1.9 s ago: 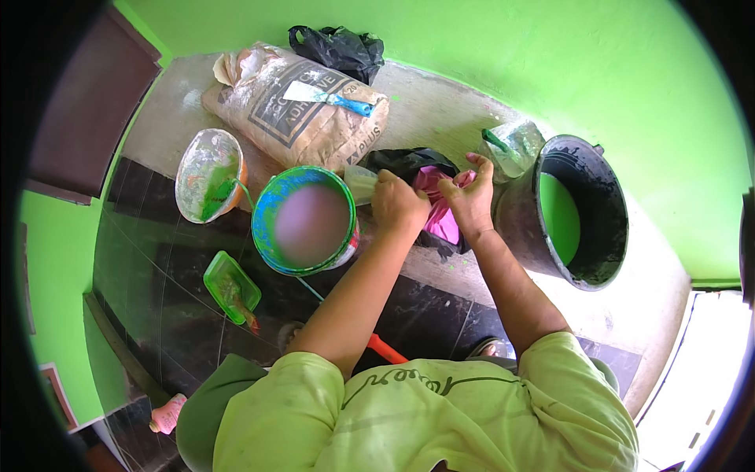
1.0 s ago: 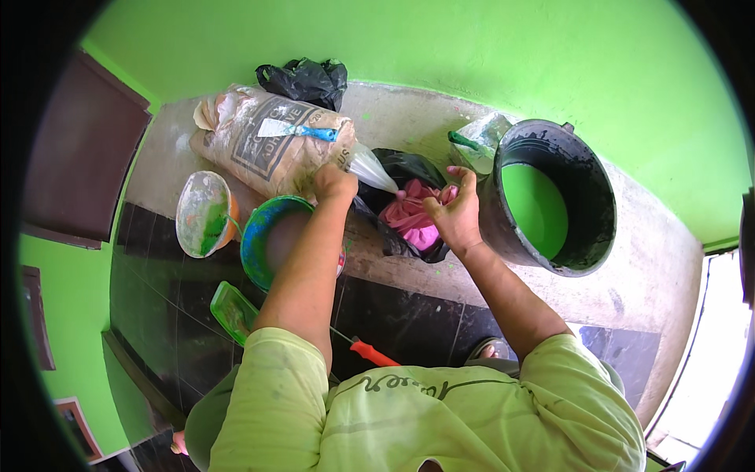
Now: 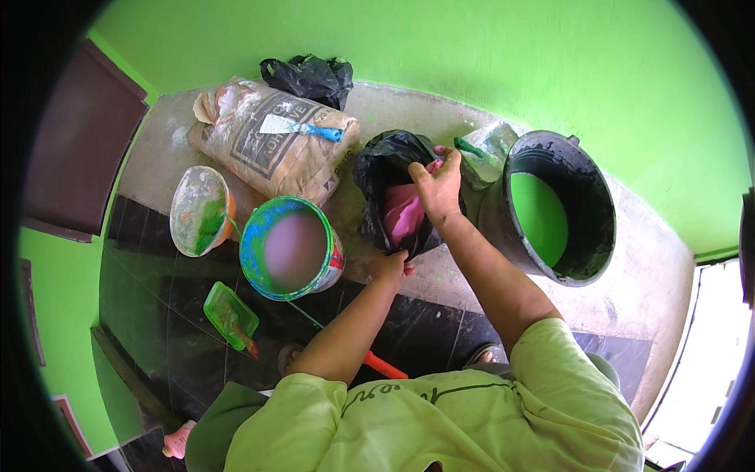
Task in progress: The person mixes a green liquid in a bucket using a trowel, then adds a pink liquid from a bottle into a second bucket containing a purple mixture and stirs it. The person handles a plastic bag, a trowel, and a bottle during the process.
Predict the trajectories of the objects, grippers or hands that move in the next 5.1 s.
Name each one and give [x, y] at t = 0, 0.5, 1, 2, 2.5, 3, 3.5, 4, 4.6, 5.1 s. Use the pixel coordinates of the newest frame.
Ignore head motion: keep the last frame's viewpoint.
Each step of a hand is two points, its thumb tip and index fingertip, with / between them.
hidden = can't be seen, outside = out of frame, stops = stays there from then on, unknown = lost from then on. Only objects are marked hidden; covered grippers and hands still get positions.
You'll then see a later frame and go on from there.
black plastic bag with pink contents: [395, 183] [389, 114] [393, 126] [389, 126] [388, 112] stops
pink plastic bag: [403, 209] [411, 123] [417, 110] [413, 114] [416, 106] [413, 104] [405, 102] [405, 102] [405, 102] [413, 100]
left hand: [408, 248]/[402, 254] [427, 157]/[416, 140] [417, 231]/[403, 215] [410, 281]/[400, 260] stops
right hand: [416, 166]/[437, 151] [413, 91]/[442, 84] [406, 116]/[424, 100] [418, 106]/[443, 97] [406, 109]/[439, 89] [403, 112]/[436, 92] [386, 195]/[391, 165] [389, 179]/[397, 176] [399, 155]/[412, 141] [397, 109]/[436, 88]

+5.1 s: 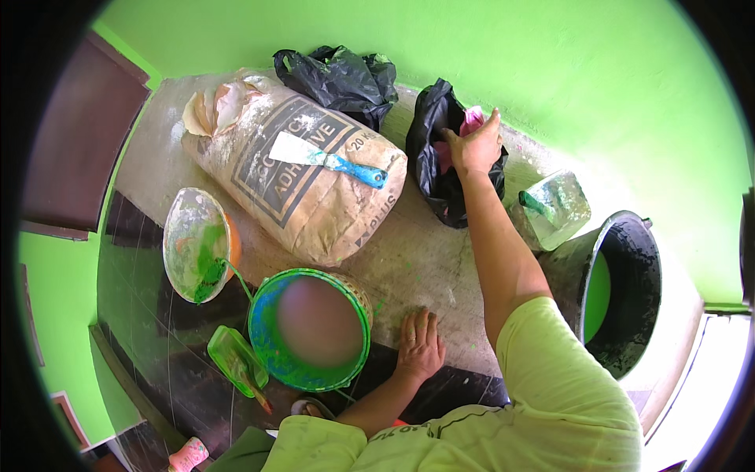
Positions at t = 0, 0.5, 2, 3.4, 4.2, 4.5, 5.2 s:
black plastic bag with pink contents: [442, 153] [438, 154] [430, 106] [423, 106] [423, 113] [429, 112] [429, 113]
pink plastic bag: [467, 125] [460, 130] [467, 98] [441, 96] stops
right hand: [446, 134]/[497, 114] [464, 114]/[487, 100] [457, 105]/[494, 83] [438, 108]/[453, 93] [435, 102]/[436, 89] [437, 100]/[437, 93] [448, 99]/[449, 100]

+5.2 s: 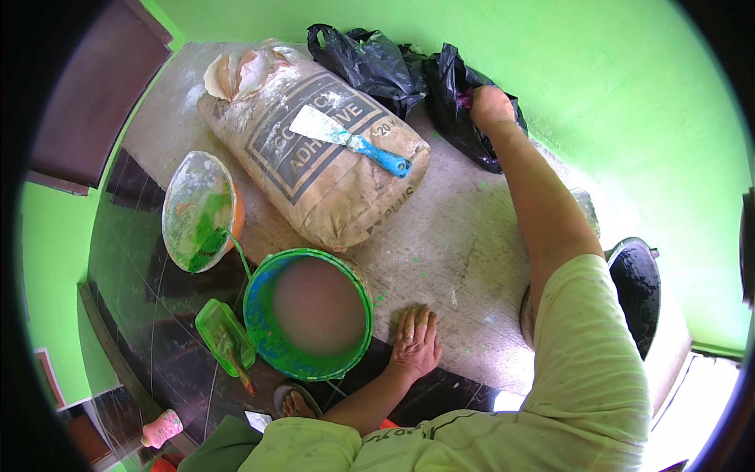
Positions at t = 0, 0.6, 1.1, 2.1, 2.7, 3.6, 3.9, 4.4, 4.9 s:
pink plastic bag: [466, 99] [477, 103] [478, 104] [494, 109] [481, 110] [472, 107] [484, 104] [474, 108] [478, 107]
right hand: [475, 101]/[476, 102] [479, 110]/[482, 106] [483, 113]/[495, 116] [523, 104]/[520, 111] [485, 113]/[497, 118] [484, 105]/[485, 92] [484, 105]/[492, 95] [475, 114]/[484, 104] [474, 114]/[481, 106]

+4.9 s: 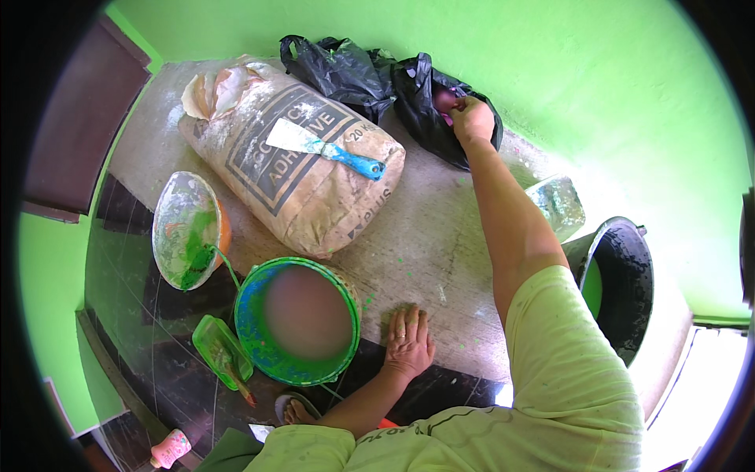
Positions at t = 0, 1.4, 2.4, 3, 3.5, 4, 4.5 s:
left hand: [427, 339]/[421, 314] [427, 340]/[420, 315] [425, 339]/[419, 313] [439, 344]/[437, 321] [301, 459]/[283, 399] [222, 351]/[221, 336] [175, 357]/[173, 349]
right hand: [443, 112]/[449, 104] [454, 104]/[463, 96] [391, 140]/[394, 118] [479, 314]/[430, 257] [504, 325]/[462, 295] [383, 374]/[385, 349] [296, 338]/[305, 339]

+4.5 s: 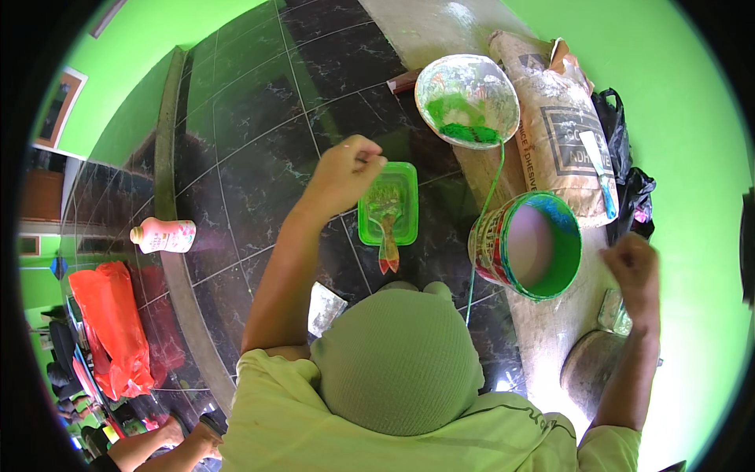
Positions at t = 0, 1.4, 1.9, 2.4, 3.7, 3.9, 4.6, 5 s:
paint-stained orange and white bowl: [467, 101] [467, 101] [467, 101] [467, 101] [447, 140] [452, 144] [449, 132] [449, 132]
small brown block: [403, 83] [403, 83] [403, 83] [403, 83] [403, 83] [403, 83] [409, 81] [356, 91]
left hand: [383, 163]/[377, 154] [316, 287]/[287, 260] [330, 334]/[306, 301] [322, 218]/[310, 221] [418, 182]/[406, 174] [417, 186]/[413, 189] [385, 109]/[391, 88] [347, 111]/[341, 94]
right hand: [603, 256]/[611, 261] [632, 245]/[632, 230] [630, 256]/[631, 242] [618, 277]/[623, 263] [594, 260]/[599, 247] [598, 261]/[603, 249] [612, 219]/[619, 210] [602, 198]/[606, 186]

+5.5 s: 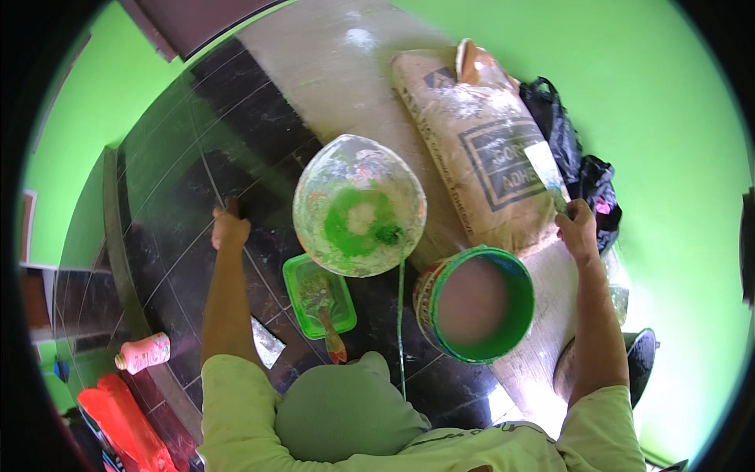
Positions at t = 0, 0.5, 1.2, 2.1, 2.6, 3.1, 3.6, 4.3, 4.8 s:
putty knife with blue handle: [552, 183] [603, 264] [680, 386] [598, 377] [600, 374] [592, 375] [585, 372] [594, 369] [582, 372]
small brown block: [231, 206] hidden hidden [322, 347] stops
left hand: [243, 226]/[224, 213] [241, 172]/[208, 154] [665, 370]/[650, 363] [631, 343]/[630, 336] [629, 331]/[618, 333] [625, 346]/[615, 346] [610, 349]/[610, 344] [610, 361]/[609, 354] [597, 357]/[595, 349]
right hand: [558, 216]/[564, 212] [599, 293]/[596, 286] [666, 398]/[661, 389] [575, 409]/[579, 397] [576, 403]/[592, 393] [559, 410]/[570, 401] [556, 407]/[561, 401] [569, 392]/[566, 390] [559, 400]/[562, 400]

